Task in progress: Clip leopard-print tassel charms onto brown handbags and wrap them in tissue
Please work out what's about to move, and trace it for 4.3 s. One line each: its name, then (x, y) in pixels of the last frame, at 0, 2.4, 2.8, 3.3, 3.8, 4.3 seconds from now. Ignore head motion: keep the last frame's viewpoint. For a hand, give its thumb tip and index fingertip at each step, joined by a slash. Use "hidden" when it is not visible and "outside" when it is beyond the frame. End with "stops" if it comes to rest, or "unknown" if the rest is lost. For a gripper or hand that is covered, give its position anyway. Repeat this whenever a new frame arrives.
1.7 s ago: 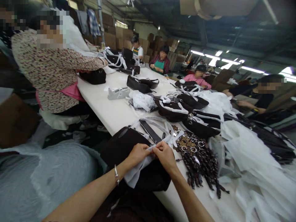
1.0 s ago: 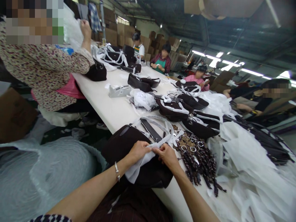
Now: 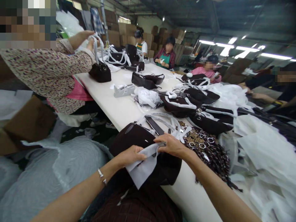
dark brown handbag: (146, 155) (134, 151) (144, 154) (143, 151) stops
white tissue sheet: (144, 163) (143, 156) (148, 156) (145, 157) (147, 153) (139, 165)
left hand: (147, 159)/(146, 159) (140, 162)/(140, 163) (144, 164)/(142, 165) (145, 164)/(143, 165) (144, 160)/(144, 162) (144, 163)/(142, 144)
right hand: (159, 152)/(153, 142) (261, 169)/(257, 172) (231, 169)/(231, 168) (143, 157)/(148, 156) (144, 154)/(152, 160) (145, 165)/(139, 153)

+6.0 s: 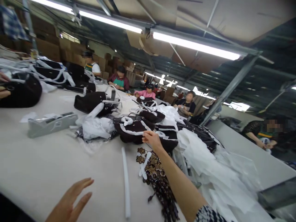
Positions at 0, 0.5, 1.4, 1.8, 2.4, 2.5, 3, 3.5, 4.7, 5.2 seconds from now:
dark brown handbag: (132, 131) (136, 131) (159, 93) (124, 149) outside outside outside outside outside outside
narrow white strip: (126, 182) (126, 182) (126, 182) (126, 182) (141, 156) (141, 156) (140, 156) hidden hidden hidden
coiled strap wrapped in white: hidden (119, 157) (119, 157) (119, 157) (119, 157) (119, 157) (119, 157) (127, 153) (95, 180) (103, 188)
right hand: (145, 132)/(145, 132) (148, 140)/(147, 129) (167, 89)/(169, 94) (133, 140)/(133, 139) (136, 170)/(140, 161) (140, 169)/(140, 161) (139, 171)/(139, 161) (127, 157)/(128, 154) (107, 171)/(102, 174) (102, 173)/(104, 188)

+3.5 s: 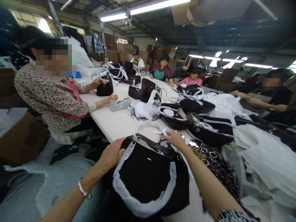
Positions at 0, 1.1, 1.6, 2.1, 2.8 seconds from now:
dark brown handbag: (148, 178) (146, 179) (150, 184) (151, 182) (152, 172)
coiled strap wrapped in white: (167, 133) (148, 139) (152, 147) hidden hidden
left hand: (126, 147)/(128, 139) (147, 150)/(146, 149) (151, 151)/(148, 151) (151, 145)/(148, 145) (123, 158)/(135, 158)
right hand: (167, 136)/(167, 134) (155, 136)/(151, 138) (151, 138)/(151, 149) unknown

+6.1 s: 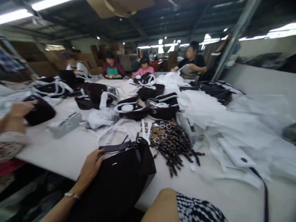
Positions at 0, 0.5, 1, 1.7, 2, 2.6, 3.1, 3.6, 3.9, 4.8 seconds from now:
dark brown handbag: (116, 182) (116, 180) (108, 187) stops
leopard-print tassel charm: hidden hidden (167, 146) (152, 174) (139, 184) (135, 186) (131, 185) (129, 194) (127, 194) (140, 169)
left hand: (104, 155)/(105, 150) (101, 152)/(101, 147) (123, 174)/(127, 168) (134, 166)/(136, 148) (131, 181)/(139, 174) (123, 173)/(128, 169) (121, 174)/(125, 181) (123, 177)/(124, 184) (122, 171)/(121, 179) (128, 151)/(129, 155)

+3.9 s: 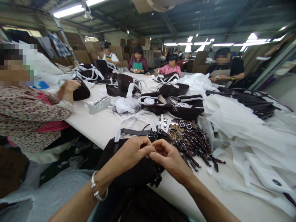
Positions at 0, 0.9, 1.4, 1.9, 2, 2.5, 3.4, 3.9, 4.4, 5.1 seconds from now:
leopard-print tassel charm: (156, 164) (164, 152) (162, 151) (165, 148) (167, 148) (164, 145) (160, 142) (160, 142) (160, 144) (157, 153)
left hand: (153, 147)/(151, 153) (152, 136)/(152, 140) (157, 140)/(155, 146) (158, 143)/(157, 148) (154, 138)/(154, 143) (156, 137)/(156, 138) (156, 136)/(155, 137) (157, 136)/(155, 138) (157, 139)/(154, 137) (162, 144)/(161, 148)
right hand: (152, 152)/(153, 150) (160, 139)/(162, 145) (156, 148)/(157, 137) (162, 142)/(162, 145) (163, 139)/(164, 142) (160, 136)/(162, 139) (163, 134)/(162, 136) (159, 135)/(159, 138) (160, 144)/(159, 134) (162, 149)/(159, 147)

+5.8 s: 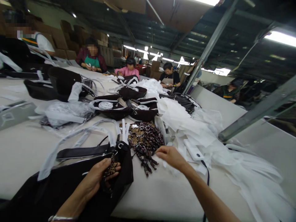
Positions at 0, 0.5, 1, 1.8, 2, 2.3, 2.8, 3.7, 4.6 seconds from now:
leopard-print tassel charm: (110, 170) (111, 172) (109, 162) stops
left hand: (114, 160)/(114, 161) (118, 160)/(117, 163) (139, 166)/(141, 153) (161, 169)/(161, 177) (160, 176)/(156, 181) (159, 180)/(156, 180) (158, 185)/(159, 183) (152, 187)/(154, 183) (123, 174)/(125, 181)
right hand: (159, 154)/(157, 156) (182, 171)/(177, 167) (175, 162)/(172, 162) (176, 164)/(171, 162) (177, 173)/(171, 171) (176, 173)/(170, 171) (177, 146)/(173, 146) (186, 141)/(185, 142) (140, 148)/(141, 148)

